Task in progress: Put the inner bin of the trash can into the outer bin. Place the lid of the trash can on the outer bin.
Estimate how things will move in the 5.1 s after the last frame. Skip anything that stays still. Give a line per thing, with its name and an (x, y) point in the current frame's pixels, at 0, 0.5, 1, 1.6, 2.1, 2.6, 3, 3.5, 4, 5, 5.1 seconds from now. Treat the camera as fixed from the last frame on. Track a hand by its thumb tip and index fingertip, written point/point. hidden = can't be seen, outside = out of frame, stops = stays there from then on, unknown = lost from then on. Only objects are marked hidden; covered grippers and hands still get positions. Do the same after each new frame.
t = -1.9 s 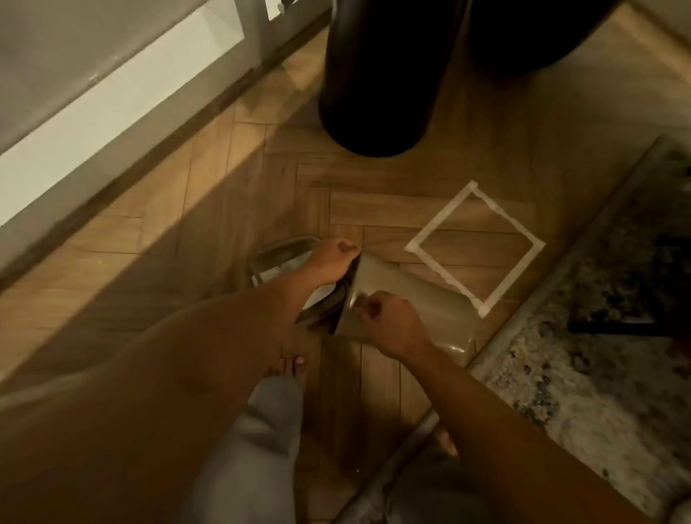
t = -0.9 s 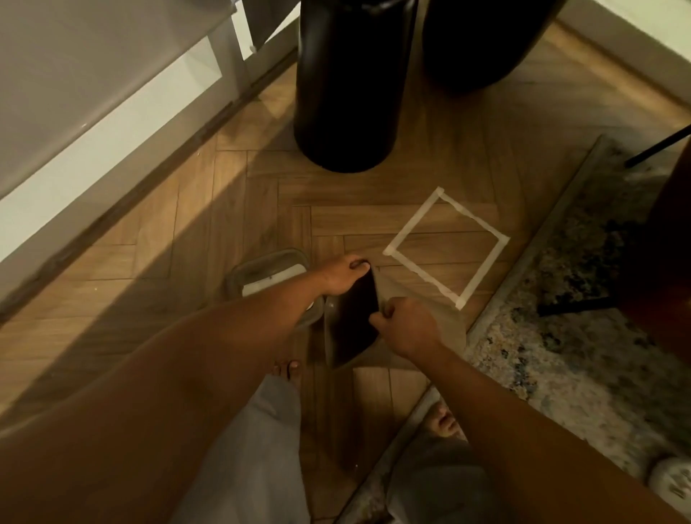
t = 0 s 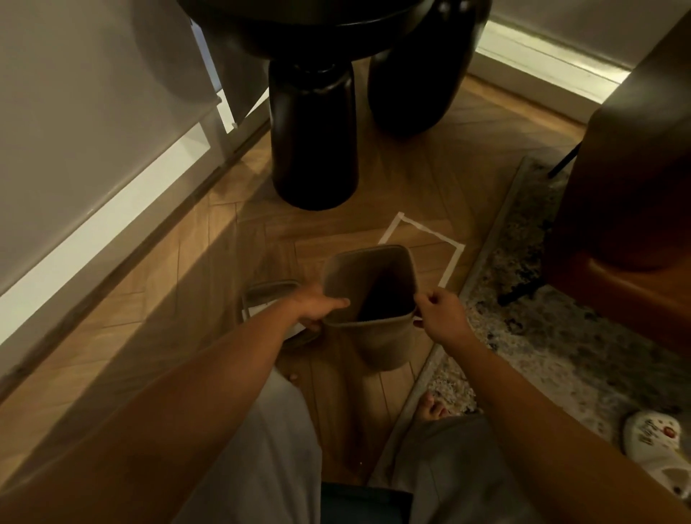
beige plastic trash bin: (373, 303) (385, 292) (395, 305) (393, 316) (391, 316) (393, 324) stops
beige and white swing lid: (274, 308) (274, 308) (274, 308) (274, 308) (274, 308) (274, 308) (274, 308) (277, 313) (279, 305) (315, 312) (325, 306)
left hand: (349, 300)/(341, 298) (368, 317)/(359, 265) (372, 325)/(367, 274) (369, 325)/(372, 284) (355, 292)/(339, 279) (266, 281)/(265, 285) (240, 301)/(241, 312) (251, 317)/(250, 332) (257, 302)/(256, 310) (268, 285)/(267, 290) (280, 275)/(279, 282)
right hand: (417, 297)/(418, 307) (397, 323)/(418, 290) (403, 351)/(427, 302) (406, 347)/(432, 316) (405, 311)/(421, 296) (328, 282)/(330, 267) (275, 305)/(277, 295) (270, 355)/(274, 343) (272, 329)/(271, 335) (343, 273)/(332, 276) (363, 265)/(352, 268)

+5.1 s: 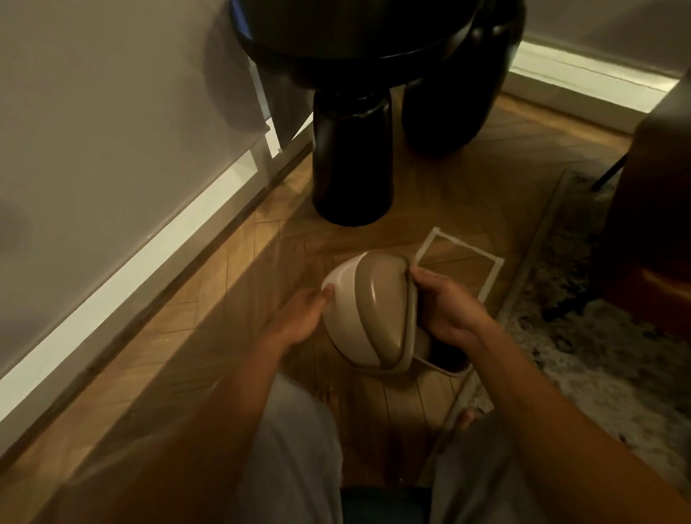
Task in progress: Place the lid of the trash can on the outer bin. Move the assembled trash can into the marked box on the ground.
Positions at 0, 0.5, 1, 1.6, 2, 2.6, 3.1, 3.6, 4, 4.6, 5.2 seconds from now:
beige plastic trash bin: (432, 344) (432, 344) (432, 344) (432, 344) (432, 344) (432, 344) (432, 344) hidden hidden hidden (426, 365)
beige and white swing lid: (370, 311) (435, 297) (447, 280) (440, 291) (437, 304) (442, 312) (441, 319) stops
left hand: (332, 280)/(327, 289) (403, 276)/(393, 285) (420, 272)/(407, 274) (412, 279)/(404, 274) (412, 291)/(404, 285) (418, 299)/(409, 286) (416, 305)/(409, 287) (417, 307)/(412, 289) (416, 307)/(411, 290) (429, 308)/(415, 283) (421, 347)/(411, 292)
right hand: (410, 271)/(397, 275) (496, 258)/(478, 266) (492, 257)/(499, 257) (471, 276)/(482, 267) (457, 298)/(469, 286) (465, 317)/(479, 299) (465, 347)/(478, 315) (463, 358)/(485, 315) (468, 360)/(480, 325) (458, 358)/(486, 308) (451, 379)/(488, 324)

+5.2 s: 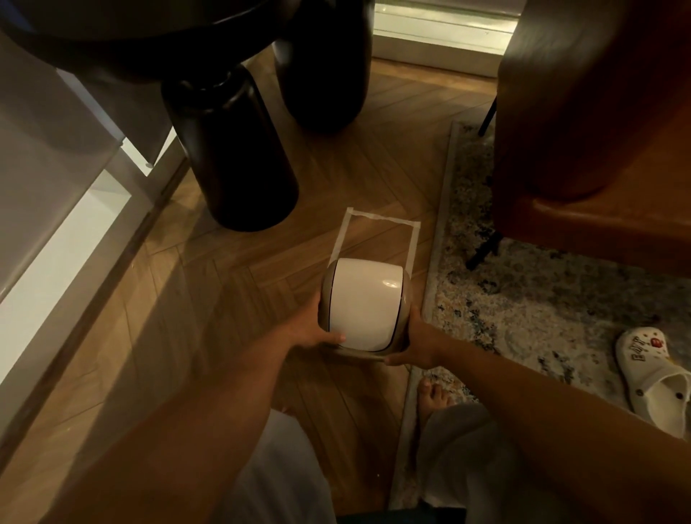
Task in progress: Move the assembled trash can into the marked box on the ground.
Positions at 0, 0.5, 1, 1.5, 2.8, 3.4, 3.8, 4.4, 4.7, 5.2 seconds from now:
beige plastic trash bin: (363, 357) (364, 354) (364, 332) (371, 306) (379, 235) (381, 228) stops
beige and white swing lid: (364, 307) (366, 302) (367, 281) (377, 256) (385, 186) (388, 178) stops
left hand: (347, 345)/(326, 287) (338, 339)/(322, 280) (339, 312)/(322, 272) (350, 292)/(335, 249) (362, 219)/(351, 181) (364, 209)/(356, 179) (362, 205)/(351, 179) (373, 205)/(356, 165) (370, 207)/(356, 168) (365, 205)/(357, 173)
right hand: (387, 366)/(409, 295) (391, 355)/(412, 295) (392, 334)/(405, 273) (396, 308)/(416, 251) (402, 228)/(419, 188) (407, 220)/(421, 182) (406, 213)/(422, 183) (408, 212)/(434, 161) (407, 214)/(431, 163) (403, 216)/(427, 171)

